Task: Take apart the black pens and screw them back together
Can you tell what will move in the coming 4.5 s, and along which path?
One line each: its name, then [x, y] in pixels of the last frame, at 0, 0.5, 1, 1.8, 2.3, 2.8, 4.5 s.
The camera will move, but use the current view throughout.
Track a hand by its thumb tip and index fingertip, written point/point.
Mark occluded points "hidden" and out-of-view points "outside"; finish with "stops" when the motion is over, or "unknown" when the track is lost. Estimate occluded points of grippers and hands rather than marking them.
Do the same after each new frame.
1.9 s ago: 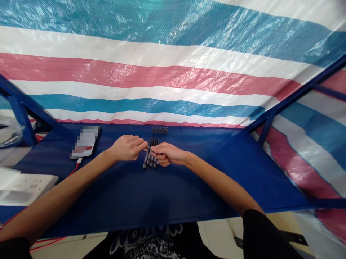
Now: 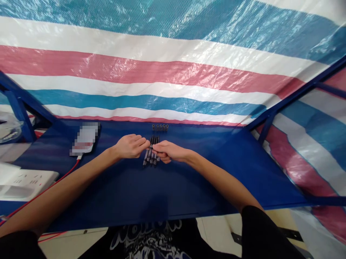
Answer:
black pen: [150, 146] [150, 143] [149, 146] [151, 142] [149, 146] [152, 142] [146, 134]
small black pen end piece: hidden hidden hidden hidden hidden [161, 143] [177, 128]
left hand: [146, 144]/[144, 146] [148, 144]/[145, 145] [143, 144]/[144, 146] [146, 143]/[146, 144] [144, 143]/[145, 144] [147, 143]/[145, 145] [143, 137]/[140, 141]
right hand: [151, 146]/[158, 154] [152, 147]/[153, 146] [149, 147]/[158, 155] [150, 147]/[155, 147] [149, 149]/[159, 154] [153, 146]/[155, 152] [177, 123]/[177, 129]

